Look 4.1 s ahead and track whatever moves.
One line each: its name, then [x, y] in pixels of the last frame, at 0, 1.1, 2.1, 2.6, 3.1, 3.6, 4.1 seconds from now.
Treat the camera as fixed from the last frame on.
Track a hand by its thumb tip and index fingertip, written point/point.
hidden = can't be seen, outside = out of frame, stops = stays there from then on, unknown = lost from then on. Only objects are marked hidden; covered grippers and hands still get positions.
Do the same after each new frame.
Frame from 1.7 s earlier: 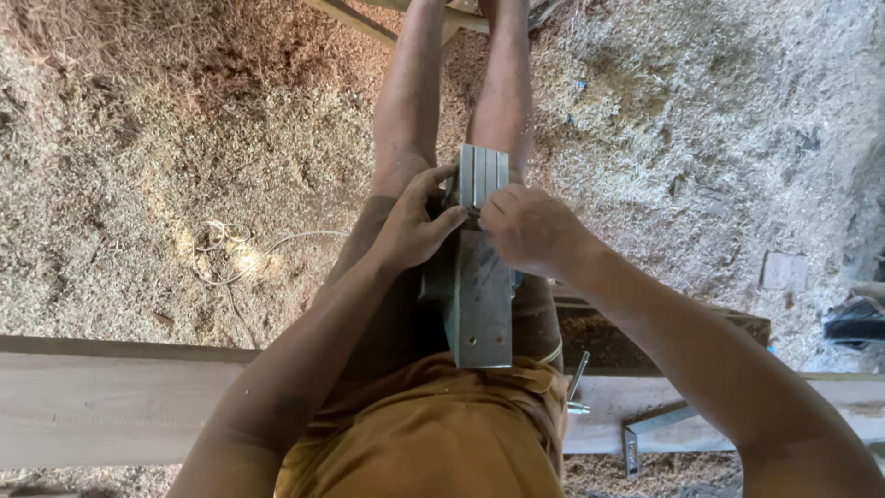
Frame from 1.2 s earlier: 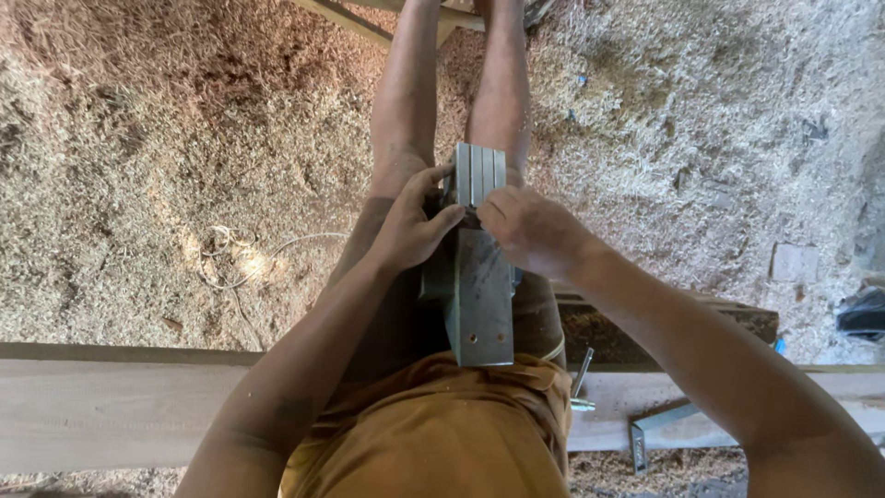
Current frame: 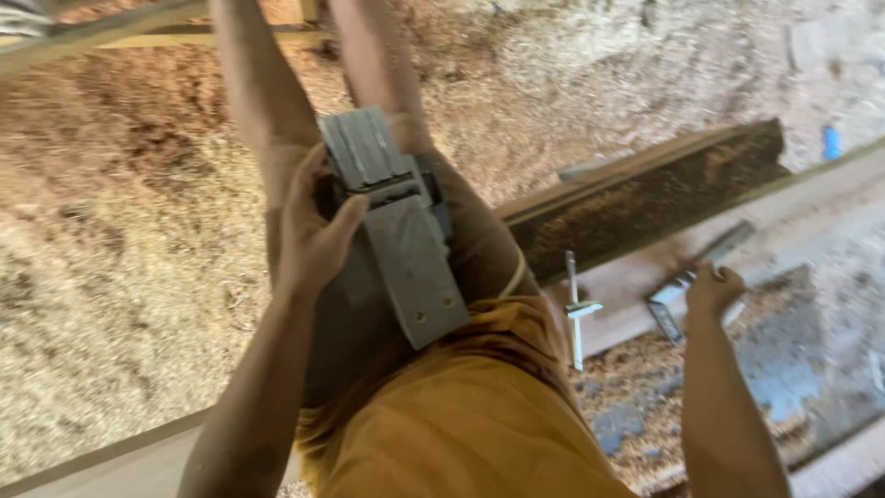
grey-green electric hand planer: [396, 228] [390, 226] [388, 252] [398, 239] [393, 234] stops
metal try square with dark handle: [691, 270] [434, 276] [412, 130] [435, 177] [409, 183] [416, 184] [422, 186]
left hand: [360, 197]/[324, 144] [363, 267]/[283, 187] [293, 255]/[274, 228] [358, 271]/[345, 208] [353, 272]/[344, 212] stops
right hand: [706, 244]/[711, 260] [428, 336]/[465, 222] [433, 143]/[431, 143] [397, 189]/[417, 190] [379, 199]/[399, 202] [384, 202]/[400, 200] [382, 207]/[391, 208]

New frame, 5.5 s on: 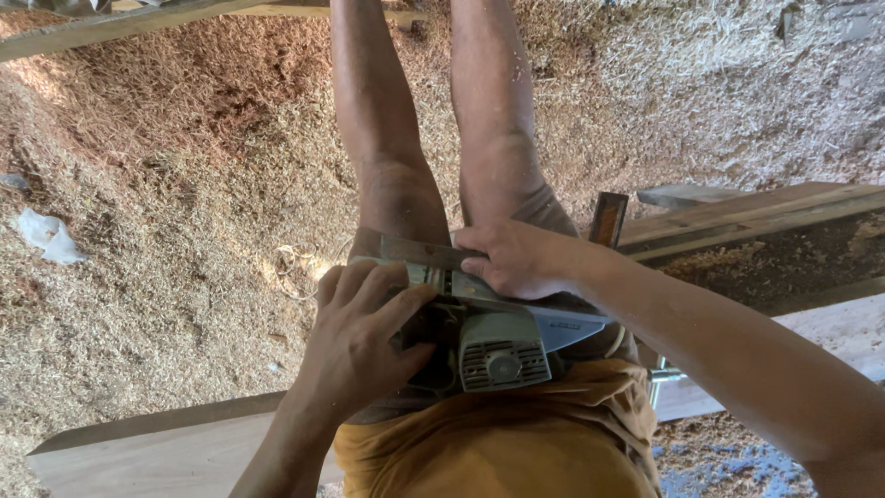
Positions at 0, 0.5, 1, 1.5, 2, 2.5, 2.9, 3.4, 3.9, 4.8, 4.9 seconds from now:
metal try square with dark handle: [519, 268] [525, 260] [535, 265] [532, 282] [531, 282] [568, 255] [577, 260] [564, 260] [566, 258] [617, 271] [613, 288]
left hand: [428, 349]/[431, 293] [428, 348]/[432, 289] [431, 354]/[427, 292] [427, 351]/[430, 297] [429, 347]/[430, 296] [436, 330]/[423, 294] [433, 321]/[419, 307] [436, 316]/[425, 308] [434, 316]/[425, 309] [418, 306]/[424, 299] [419, 308]/[425, 301]
right hand: [462, 270]/[467, 267] [466, 257]/[463, 248] [481, 265]/[483, 259] [477, 281]/[475, 267] [476, 283]/[479, 275] [509, 247]/[521, 243] [514, 263]/[539, 254] [502, 257]/[534, 257] [501, 255]/[535, 265] [547, 293]/[572, 286] [541, 307]/[574, 303]

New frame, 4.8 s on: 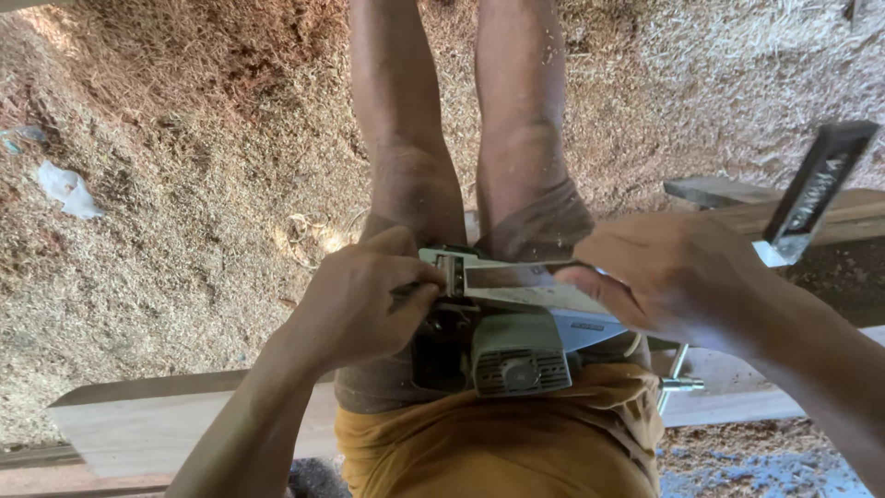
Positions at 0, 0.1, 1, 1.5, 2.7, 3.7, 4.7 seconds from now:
grey-green electric hand planer: [498, 321] [495, 323] [482, 329] [495, 321] [484, 306] stops
metal try square with dark handle: [650, 267] [644, 285] [634, 294] [578, 248] [530, 249] stops
left hand: [428, 293]/[435, 284] [429, 294]/[436, 287] [428, 298]/[433, 294] [439, 304]/[426, 294] [439, 336]/[435, 273] [438, 327]/[437, 270] [435, 245]/[450, 255]
right hand: [570, 287]/[597, 279] [562, 300]/[598, 297] [535, 309]/[575, 317] [506, 237]/[518, 240] [467, 244]/[472, 241] stops

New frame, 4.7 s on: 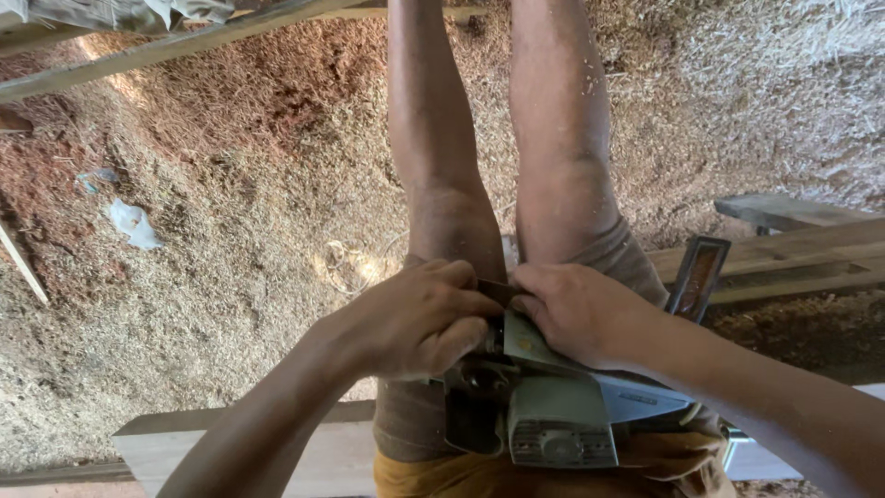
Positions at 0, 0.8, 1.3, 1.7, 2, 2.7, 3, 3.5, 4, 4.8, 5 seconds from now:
grey-green electric hand planer: [536, 379] [534, 377] [535, 381] [536, 376] [535, 376] [535, 382] [530, 387] [536, 385] [513, 377] [506, 381] [506, 382]
metal try square with dark handle: [588, 310] [586, 314] [587, 317] [587, 313] [594, 321] [600, 352] [598, 360] [656, 340] [653, 344] [637, 347] [636, 348]
left hand: [476, 319]/[492, 319] [467, 409]/[475, 336] [470, 411]/[480, 345] [464, 409]/[476, 346] [469, 407]/[480, 345] [474, 397]/[473, 351] [470, 401]/[474, 357] [475, 393]/[475, 351] [465, 404]/[470, 343] [461, 405]/[464, 342] [461, 404]/[463, 343]
right hand: [514, 301]/[518, 297] [516, 300]/[527, 298] [515, 305]/[523, 304] [516, 303]/[523, 303] [517, 313]/[528, 311] [523, 342]/[535, 334] [524, 349]/[531, 338] [565, 331]/[595, 329] [563, 369]/[620, 349] [550, 375]/[608, 365] [550, 375]/[608, 365]

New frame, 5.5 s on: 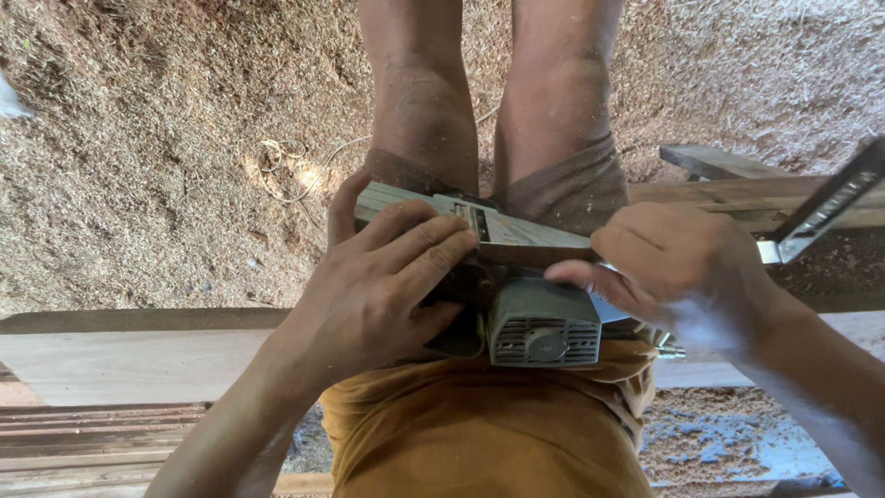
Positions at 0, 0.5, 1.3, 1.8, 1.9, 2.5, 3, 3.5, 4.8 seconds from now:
grey-green electric hand planer: [510, 282] [538, 284] [530, 283] [529, 282] [530, 282] [531, 281] [531, 274] [527, 274] [520, 279]
metal try square with dark handle: [657, 255] [605, 238] [599, 241] [602, 243] [602, 244] [599, 243] [580, 216] [573, 219] [570, 228]
right hand: [563, 281]/[624, 276] [531, 220]/[535, 210] [517, 224]/[529, 218] [517, 224]/[539, 224] [519, 225]/[541, 225] [525, 218]/[543, 222] [504, 196]/[515, 199] [498, 198]/[507, 201] [499, 204]/[504, 209]

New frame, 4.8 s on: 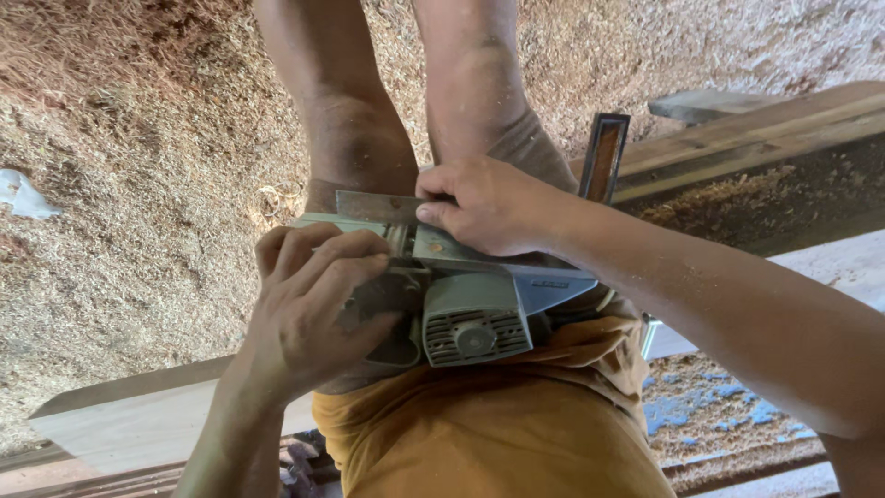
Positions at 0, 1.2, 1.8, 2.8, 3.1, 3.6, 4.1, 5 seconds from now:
grey-green electric hand planer: [447, 279] [374, 300] [402, 285] [436, 282] stops
left hand: [391, 321]/[382, 263] [365, 330]/[347, 272] [377, 320]/[358, 257] [389, 323]/[373, 261] [389, 322]/[374, 260] [389, 323]/[373, 260] [390, 317]/[372, 260] [386, 313]/[375, 257]

